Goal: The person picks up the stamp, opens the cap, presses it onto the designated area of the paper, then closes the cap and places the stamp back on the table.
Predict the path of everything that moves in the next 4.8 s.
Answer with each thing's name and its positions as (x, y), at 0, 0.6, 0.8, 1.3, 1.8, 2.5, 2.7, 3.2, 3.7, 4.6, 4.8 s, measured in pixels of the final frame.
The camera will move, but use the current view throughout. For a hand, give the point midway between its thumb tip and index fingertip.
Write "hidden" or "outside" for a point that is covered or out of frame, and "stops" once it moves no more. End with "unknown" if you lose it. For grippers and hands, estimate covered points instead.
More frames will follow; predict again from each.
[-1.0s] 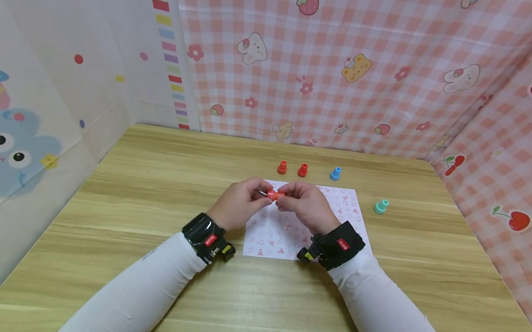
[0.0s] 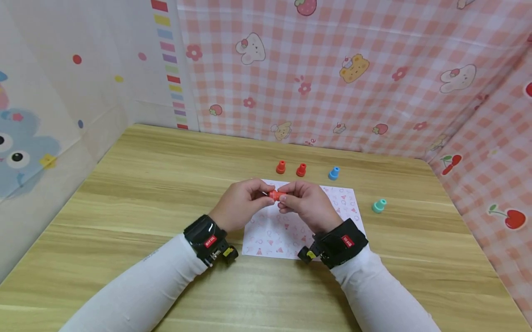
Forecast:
orange-red stamp: (276, 196) (277, 194) (278, 192) (311, 179) (357, 173) (370, 180) (369, 183) (370, 189) stops
left hand: (273, 195) (274, 193) (274, 189) (269, 185) (261, 184) (253, 182) (252, 182) unknown
right hand: (276, 194) (277, 192) (280, 190) (309, 176) (353, 169) (366, 177) (366, 180) (366, 183) (365, 185) (356, 176) (347, 172)

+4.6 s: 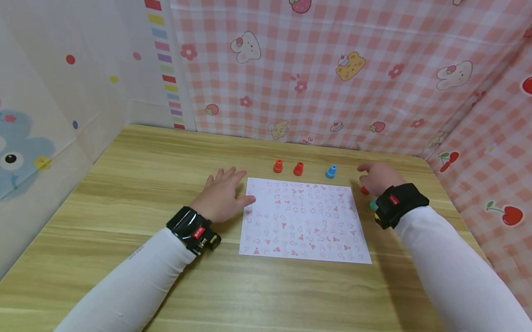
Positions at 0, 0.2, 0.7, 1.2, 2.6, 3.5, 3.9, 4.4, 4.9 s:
blue stamp: (332, 172) (332, 172) (332, 172) (331, 172) (330, 174) (323, 164) (303, 170) (291, 176) (280, 181)
blue stamp cap: (330, 176) (330, 176) (330, 176) (328, 175) (329, 177) (320, 165) (299, 170) (286, 177) (276, 181)
right hand: (353, 174) (344, 170) (328, 168) (324, 169) (325, 169) (321, 159) (305, 165) (291, 172) (282, 178)

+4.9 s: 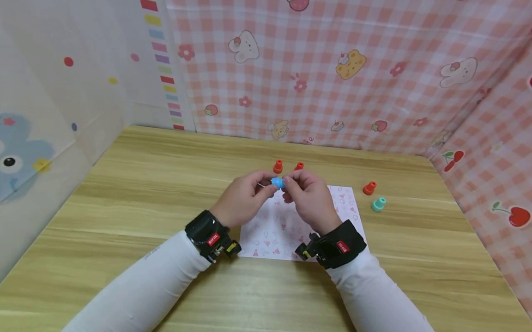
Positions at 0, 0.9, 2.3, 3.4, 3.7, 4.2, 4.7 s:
blue stamp cap: (274, 183) (272, 188) (271, 189) (271, 190) (271, 190) (270, 187) (258, 185)
left hand: (276, 183) (275, 188) (273, 190) (272, 191) (272, 191) (272, 189) (261, 185)
right hand: (281, 179) (276, 187) (276, 187) (275, 188) (275, 188) (278, 186) (280, 182)

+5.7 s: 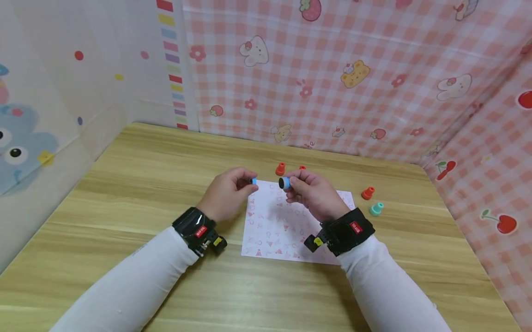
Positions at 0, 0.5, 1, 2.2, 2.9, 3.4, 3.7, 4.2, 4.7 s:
blue stamp: (285, 184) (281, 182) (275, 189) (272, 195) (271, 196) (270, 197) (270, 197) (270, 197) (284, 181)
right hand: (284, 179) (279, 180) (271, 188) (267, 193) (266, 194) (267, 194) (266, 195) (267, 194) (279, 182)

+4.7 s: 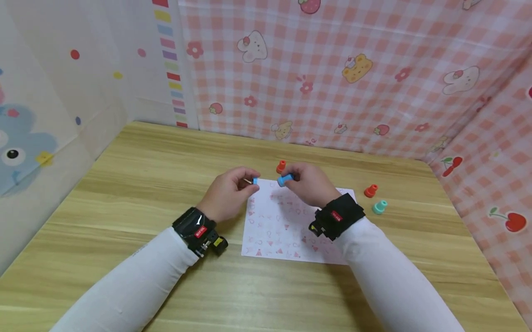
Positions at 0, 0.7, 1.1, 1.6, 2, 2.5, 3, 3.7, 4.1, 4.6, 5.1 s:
blue stamp: (284, 180) (277, 189) (276, 190) (274, 192) (274, 193) (273, 195) (273, 195) (275, 196) (290, 186) (316, 168) (325, 170)
blue stamp cap: (255, 182) (267, 188) (267, 190) (267, 192) (267, 192) (267, 195) (267, 194) (269, 197) (285, 188) (312, 171) (323, 174)
left hand: (259, 181) (268, 188) (269, 190) (269, 191) (270, 192) (271, 194) (271, 195) (272, 197) (269, 190) (262, 185) (259, 186)
right hand: (279, 181) (276, 189) (275, 191) (273, 192) (273, 193) (274, 194) (273, 194) (274, 196) (288, 185) (311, 165) (319, 166)

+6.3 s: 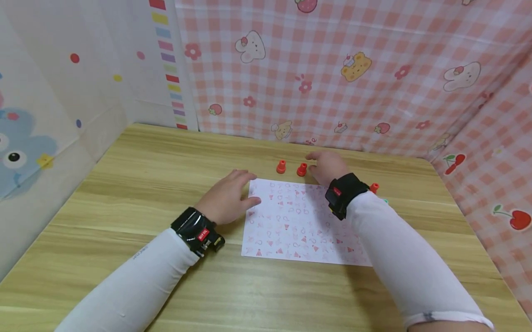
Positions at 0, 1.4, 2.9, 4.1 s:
red stamp: (302, 170) (282, 173) (271, 196) (270, 196)
left hand: (258, 188) (264, 184) (271, 196) (269, 196)
right hand: (304, 164) (284, 169) (272, 192) (273, 192)

